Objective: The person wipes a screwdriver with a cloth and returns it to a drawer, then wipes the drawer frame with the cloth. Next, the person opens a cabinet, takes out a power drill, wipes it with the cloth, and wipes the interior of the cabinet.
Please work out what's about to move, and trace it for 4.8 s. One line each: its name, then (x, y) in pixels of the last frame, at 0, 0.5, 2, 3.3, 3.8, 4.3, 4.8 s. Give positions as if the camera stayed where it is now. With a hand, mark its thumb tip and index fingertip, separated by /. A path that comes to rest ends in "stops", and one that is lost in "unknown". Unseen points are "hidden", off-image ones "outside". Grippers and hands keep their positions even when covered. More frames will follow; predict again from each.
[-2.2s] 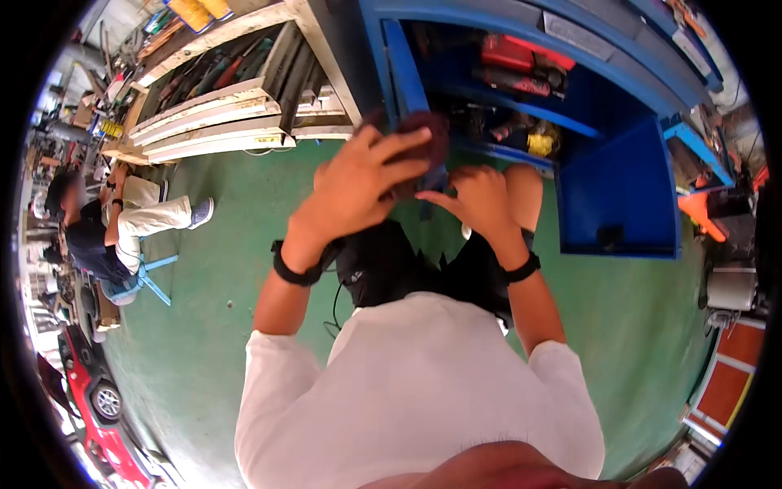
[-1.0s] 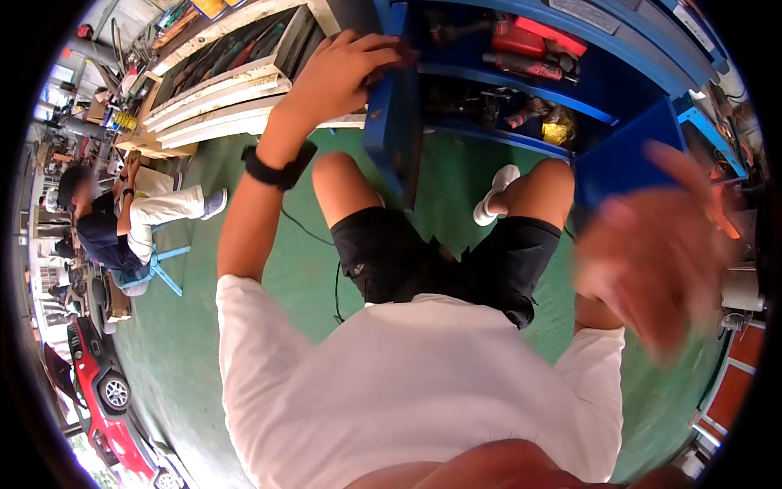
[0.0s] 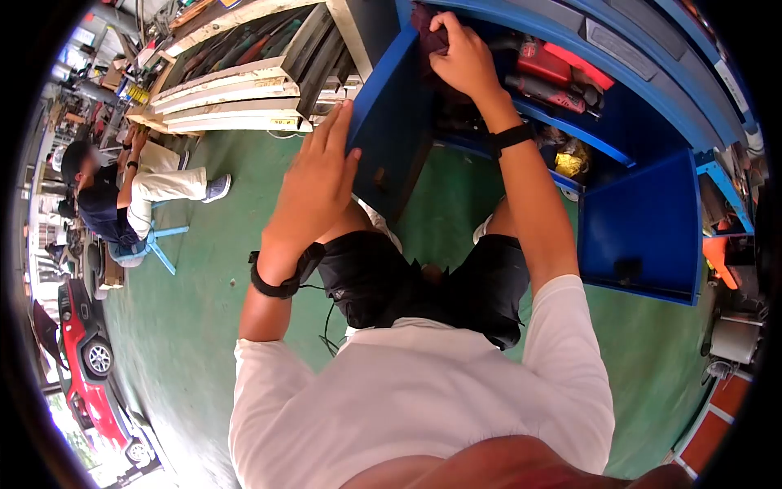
maroon cloth: (428, 39) (418, 41) (421, 105) (401, 168) (399, 153) (413, 115) (412, 96)
blue metal cabinet door: (391, 128) (361, 121) (331, 134) (351, 137) (355, 134) (366, 123) (360, 123)
left hand: (354, 152)/(349, 101) (293, 134)/(298, 108) (275, 134)/(274, 116) (284, 150)/(286, 128) (293, 146)/(289, 128) (297, 155)/(297, 140) (297, 155)/(297, 140)
right hand: (437, 53)/(435, 28) (428, 55)/(426, 34) (422, 87)/(434, 69) (387, 155)/(394, 142) (394, 136)/(410, 120) (411, 129)/(417, 106) (413, 117)/(418, 87)

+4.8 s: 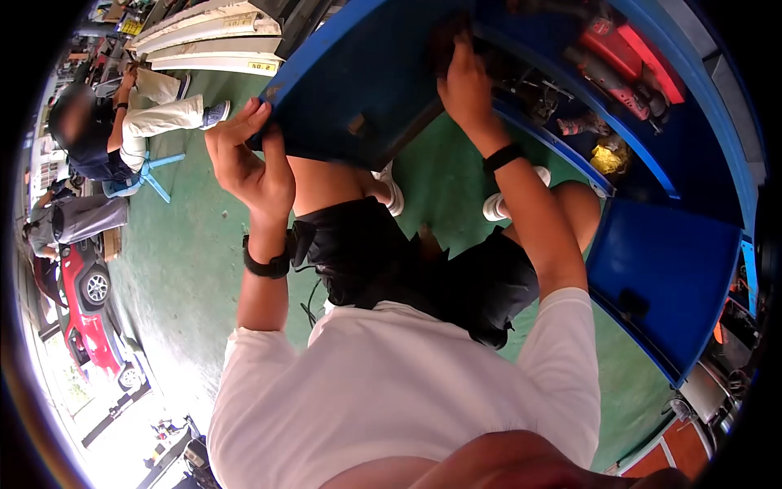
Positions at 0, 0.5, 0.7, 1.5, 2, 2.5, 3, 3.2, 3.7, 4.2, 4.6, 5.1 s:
maroon cloth: (445, 44) (435, 62) (434, 63) (420, 27) (431, 38) (437, 51) (347, 107) (424, 46) (376, 157) (356, 166) (361, 159) (388, 163)
blue metal cabinet door: (360, 83) (358, 87) (356, 85) (346, 69) (346, 74) (346, 84) (345, 81) (346, 88) (376, 113) (330, 110) (322, 116) (333, 131)
left hand: (267, 125)/(265, 108) (259, 121)/(259, 104) (260, 115)/(257, 100) (245, 95)/(234, 83) (254, 105)/(243, 95) (264, 117)/(257, 101) (255, 125)/(247, 97) (246, 126)/(246, 94) (295, 178)/(275, 112) (325, 148)/(296, 115) (318, 148)/(306, 114) (318, 160)/(314, 143)
right hand: (441, 69)/(454, 35) (433, 75)/(446, 47) (431, 80)/(445, 55) (421, 56)/(432, 14) (428, 49)/(449, 13) (422, 54)/(450, 23) (355, 116)/(332, 82) (426, 36)/(441, 1) (385, 178)/(362, 157) (367, 184)/(344, 141) (366, 174)/(356, 143) (397, 167)/(390, 156)

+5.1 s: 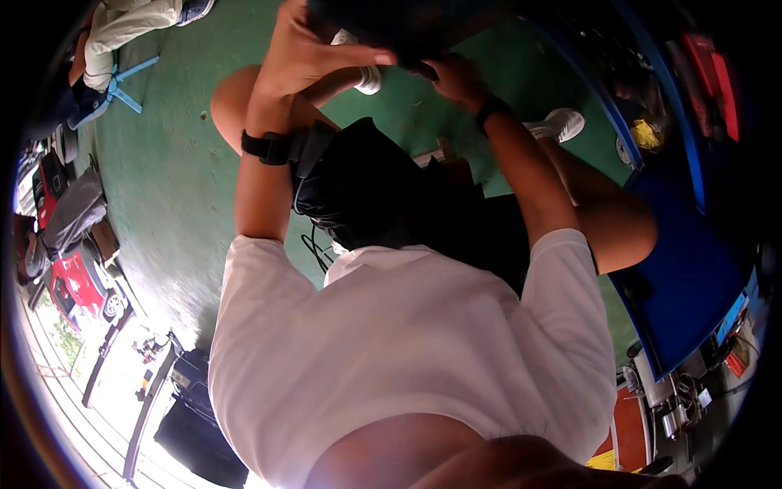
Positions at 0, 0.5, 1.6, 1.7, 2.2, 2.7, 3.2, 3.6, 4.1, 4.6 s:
maroon cloth: (422, 67) (458, 51) (536, 93) (553, 83) (520, 10) (509, 16) (509, 31) (514, 32) (536, 38) (560, 56)
blue metal cabinet door: (403, 22) (430, 29) outside stops
red and black power drill: (670, 124) (670, 124) (670, 124) (670, 124) (670, 124) (634, 94) (621, 92) (629, 99) (639, 132) (555, 114)
left hand: (357, 57)/(356, 33) (389, 70)/outside (524, 117)/(525, 39) (539, 108)/(534, 23) (529, 18)/(526, 5) (510, 18)/outside (491, 33)/(503, 11) (499, 40)/(512, 20) (544, 41)/(549, 25) (543, 77)/(541, 43)
right hand: (432, 74)/(425, 60) (451, 63)/(447, 45) (545, 60)/(553, 49) (573, 54)/(577, 45) (575, 65)/(562, 61) (625, 90)/(627, 94) (622, 81)/(621, 87) (638, 85)/(636, 87) (638, 126)/(635, 128) (550, 158)/(552, 135)

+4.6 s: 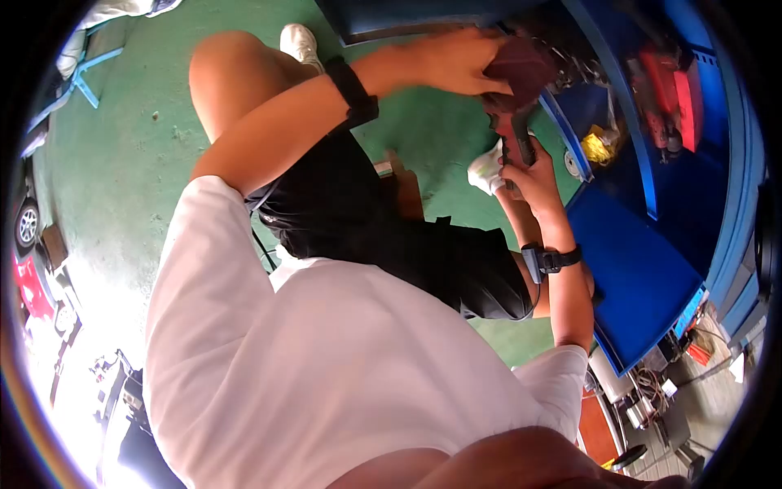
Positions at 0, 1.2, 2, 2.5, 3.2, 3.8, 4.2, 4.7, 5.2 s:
maroon cloth: (523, 68) (499, 43) (517, 45) (488, 36) (499, 41) (491, 121) (466, 111) (491, 101) (445, 52)
red and black power drill: (511, 125) (541, 108) (540, 73) (534, 85) (560, 87) (560, 125) (538, 115) (544, 99) (566, 79)
left hand: (505, 87)/(505, 56) (473, 44)/(507, 27) (522, 74)/(522, 58) (492, 73)/(496, 48) (489, 87)/(504, 54) (464, 142)/(508, 108) (441, 124)/(483, 102) (468, 110)/(507, 89) (434, 61)/(457, 36)
right hand: (504, 167)/(506, 145) (503, 136)/(509, 119) (527, 82)/(526, 70) (517, 92)/(521, 80) (663, 127)/(619, 66) (532, 120)/(524, 94) (520, 113)/(527, 97) (524, 94)/(535, 86) (585, 96)/(586, 88)

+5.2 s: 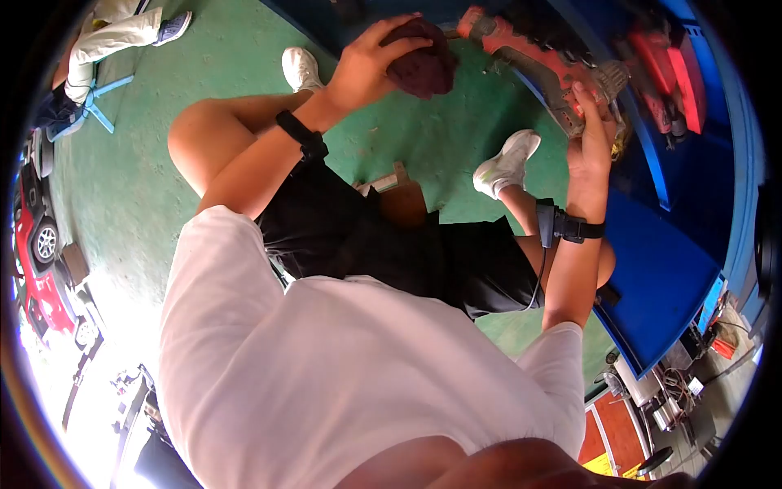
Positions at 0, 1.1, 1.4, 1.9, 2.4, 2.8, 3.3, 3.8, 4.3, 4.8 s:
maroon cloth: (422, 61) (444, 51) (444, 53) (447, 114) (434, 156) (453, 196) (451, 186) (466, 138) (464, 119) (421, 47)
red and black power drill: (550, 71) (524, 86) (494, 104) (507, 111) (508, 148) (524, 155) (516, 116) (506, 57) (522, 72) (503, 68)
left hand: (413, 71)/(429, 44) (448, 25)/(453, 34) (461, 69)/(458, 62) (466, 108)/(462, 91) (419, 148)/(446, 147) (471, 143)/(510, 177) (494, 184)/(508, 162) (493, 123)/(479, 64) (482, 119)/(499, 69) (430, 7)/outside
right hand: (573, 86)/(574, 78) (524, 92)/(547, 77) (495, 98)/(506, 89) (502, 118)/(518, 90) (531, 148)/(542, 98) (574, 120)/(545, 72) (553, 93)/(552, 52) (468, 66)/(492, 52) (491, 62)/(488, 52) (495, 94)/(525, 72)

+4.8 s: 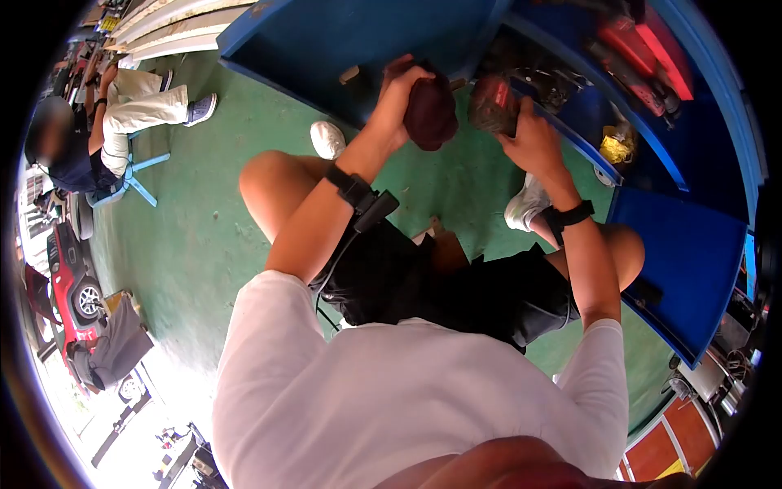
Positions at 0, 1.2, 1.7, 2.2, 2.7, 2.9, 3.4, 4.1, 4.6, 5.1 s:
maroon cloth: (428, 108) (439, 102) (428, 79) (421, 70) (428, 81) (436, 90) (443, 80) (475, 104) (427, 176) (461, 132)
red and black power drill: (501, 108) (497, 112) (494, 110) (482, 135) (482, 145) (484, 144) (530, 130) (522, 126) (499, 186) (509, 143)
left hand: (425, 72)/(416, 59) (443, 75)/(453, 71) (410, 67)/(440, 46) (429, 62)/(431, 34) (442, 65)/(438, 49) (430, 55)/(454, 59) (441, 90)/(456, 56) (471, 129)/(506, 74) (433, 188)/(492, 160) (465, 160)/(494, 124)
right hand: (500, 133)/(520, 106) (528, 126)/(515, 79) (511, 124)/(512, 85) (502, 136)/(494, 104) (505, 149)/(497, 113) (501, 152)/(501, 116) (518, 150)/(494, 144) (502, 140)/(495, 131) (510, 192)/(500, 170) (501, 170)/(498, 144)

